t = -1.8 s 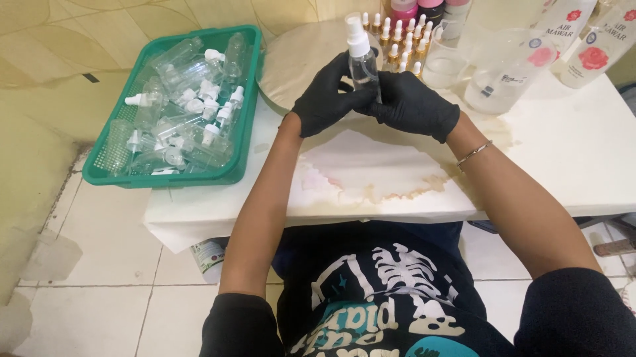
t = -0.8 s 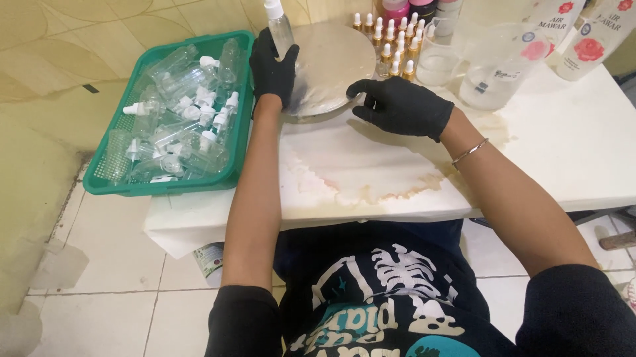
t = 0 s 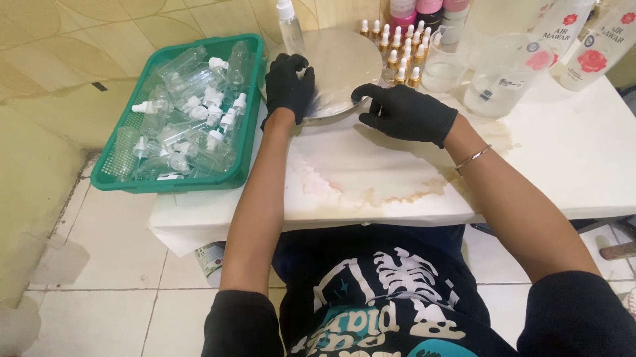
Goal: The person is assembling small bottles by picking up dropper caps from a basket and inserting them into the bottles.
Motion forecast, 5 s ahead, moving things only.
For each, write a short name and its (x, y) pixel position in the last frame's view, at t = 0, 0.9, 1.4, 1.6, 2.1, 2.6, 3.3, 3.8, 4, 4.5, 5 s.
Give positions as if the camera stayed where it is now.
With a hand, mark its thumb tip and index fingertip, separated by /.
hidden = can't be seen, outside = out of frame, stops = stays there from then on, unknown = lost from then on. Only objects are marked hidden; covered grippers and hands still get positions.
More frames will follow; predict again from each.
small clear glass bottle: (399, 87) (399, 87) (399, 87) (388, 80) (370, 75) (370, 75) (380, 53) (370, 72) (367, 73) (371, 80) (368, 79)
gold dropper cap with white bulb: (400, 76) (400, 76) (400, 76) (396, 65) (379, 53) (381, 62) (398, 47) (387, 59) (384, 63) (386, 68) (386, 62)
left hand: (308, 70)/(308, 69) (324, 69)/(323, 63) (362, 84)/(367, 72) (378, 96)/(379, 69) (369, 81)/(380, 77) (372, 78)/(376, 89) (344, 56)/(365, 57) (376, 82)/(371, 68) (375, 84)/(372, 70) (378, 85)/(376, 75) (374, 83)/(380, 74)
right hand: (366, 120)/(356, 101) (406, 63)/(393, 53) (404, 75)/(401, 83) (408, 50)/(411, 56) (376, 67)/(386, 74) (391, 51)/(378, 48) (404, 31)/(403, 55) (389, 38)/(405, 62) (386, 47)/(400, 61) (389, 49)/(400, 60) (381, 60)/(386, 64)

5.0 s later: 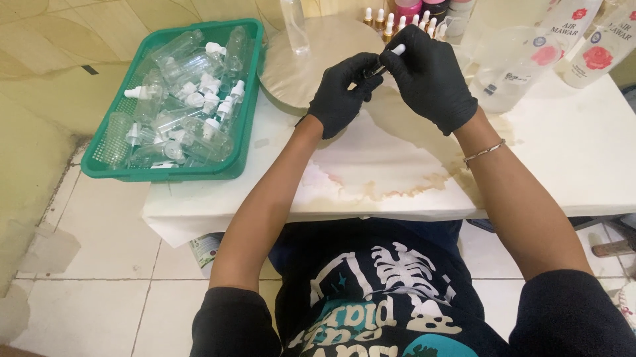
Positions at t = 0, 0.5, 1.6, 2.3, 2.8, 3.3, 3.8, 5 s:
small clear glass bottle: (374, 72) (388, 50) (447, 27) (416, 20) (404, 51) (394, 57) (396, 53) (393, 68)
gold dropper cap with white bulb: (393, 56) (400, 34) outside (465, 9) (441, 15) (410, 39) (413, 36) (404, 53)
left hand: (379, 76)/(384, 67) (392, 56)/(395, 50) (435, 33)/(453, 14) (417, 32)/(416, 26) (401, 61)/(405, 52) (394, 59)/(401, 50) (385, 57)/(397, 47) (397, 79)/(394, 61)
right hand: (387, 53)/(392, 58) (412, 25)/(406, 21) outside outside (454, 13)/outside (426, 41)/(409, 31) (420, 36)/(413, 25) (409, 43)/(421, 56)

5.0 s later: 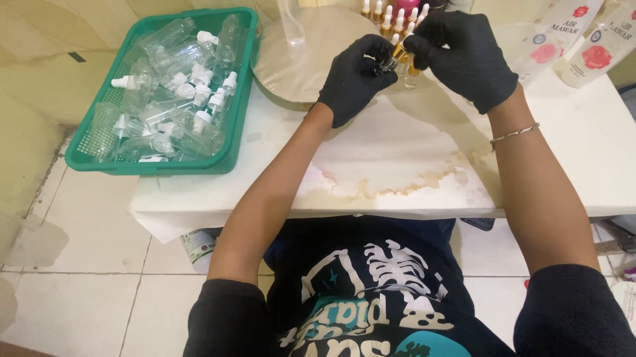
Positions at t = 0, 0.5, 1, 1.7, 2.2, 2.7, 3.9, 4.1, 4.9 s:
small clear glass bottle: (389, 65) (393, 62) (389, 60) (398, 66) (388, 57) (385, 53) hidden hidden (342, 24)
gold dropper cap with white bulb: (400, 51) (405, 47) (404, 47) (405, 40) (386, 33) (381, 33) (345, 26) (346, 18) (342, 8)
small clear glass bottle: (410, 80) (410, 80) (410, 80) (410, 80) (410, 80) (410, 80) (410, 80) (410, 80) (398, 67)
gold dropper cap with white bulb: (413, 68) (413, 68) (413, 68) (413, 68) (413, 68) (413, 68) (413, 68) (413, 68) (407, 49)
left hand: (392, 77)/(390, 58) (398, 73)/(394, 54) (394, 71)/(393, 46) (392, 75)/(399, 22) (389, 66)/(385, 12) (395, 73)/(379, 17) (342, 36)/(346, 2) (343, 28)/outside (392, 65)/(394, 24)
right hand: (406, 40)/(417, 54) (417, 32)/(409, 34) (413, 36)/(414, 39) (404, 35)/(409, 22) (422, 15)/(409, 18) (384, 57)/(382, 32) (428, 32)/(414, 15) (425, 51)/(411, 39) (414, 40)/(406, 36)

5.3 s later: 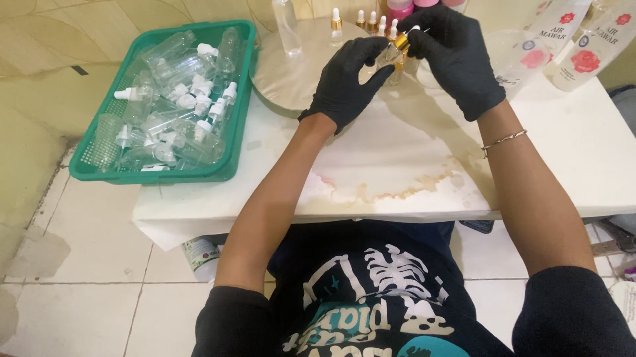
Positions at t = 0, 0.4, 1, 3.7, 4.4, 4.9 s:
small clear glass bottle: (388, 57) (393, 60) (399, 63) (432, 16) (436, 22) (431, 35)
gold dropper cap with white bulb: (402, 41) (403, 39) (406, 41) hidden hidden (441, 14)
left hand: (389, 65)/(386, 45) (399, 69)/(393, 50) (406, 75)/(397, 56) (421, 20)/(430, 15) (422, 28)/(433, 24) (429, 47)/(434, 23)
right hand: (412, 35)/(403, 27) (410, 26)/(403, 29) (397, 41)/(401, 38) (510, 42)/(520, 44) unknown

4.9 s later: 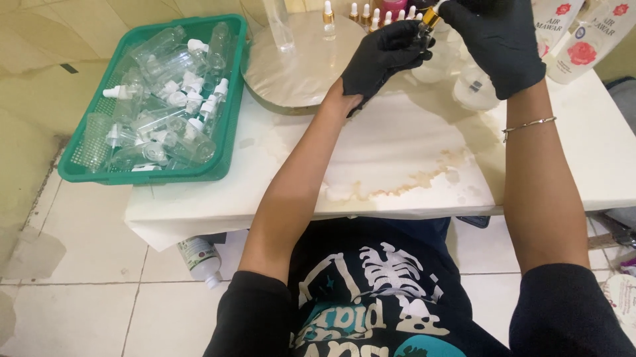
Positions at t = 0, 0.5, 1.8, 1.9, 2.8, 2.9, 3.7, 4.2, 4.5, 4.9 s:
small clear glass bottle: (422, 38) (408, 36) (409, 48) (409, 48) (407, 45) (407, 44) (407, 47) stops
gold dropper cap with white bulb: (432, 16) (451, 20) hidden hidden hidden (445, 33) (443, 47) (462, 2) (450, 5) (443, 14)
left hand: (420, 49)/(425, 24) (408, 59)/(409, 37) (415, 64)/(412, 49) (412, 65)/(413, 48) (411, 60)/(410, 44) (413, 61)/(410, 44) (410, 63)/(411, 48) (411, 62)/(412, 50) (414, 65)/(416, 50) (415, 65)/(415, 48)
right hand: (440, 7)/(456, 0) (452, 13)/(457, 16) outside/(470, 4) unknown

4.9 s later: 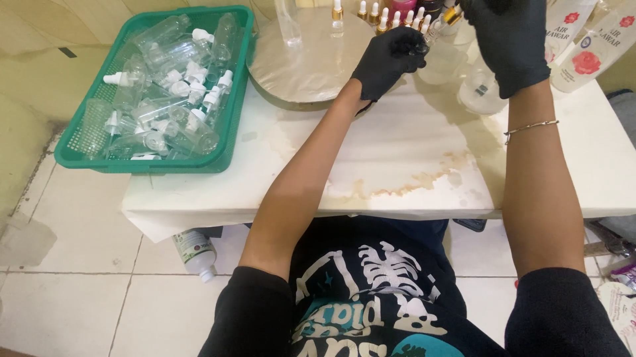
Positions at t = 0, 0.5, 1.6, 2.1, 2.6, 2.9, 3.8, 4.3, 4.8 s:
gold dropper cap with white bulb: (453, 15) (464, 11) (466, 9) (449, 19) (464, 23) (458, 37) (451, 54) (453, 33) (466, 7)
right hand: outside outside/(484, 8) (461, 4)/(475, 15) outside/(471, 6) (472, 8)/(481, 15) (464, 15)/(474, 28) (452, 37)/(461, 42) (467, 16)/(472, 21) (478, 12)/(497, 10)

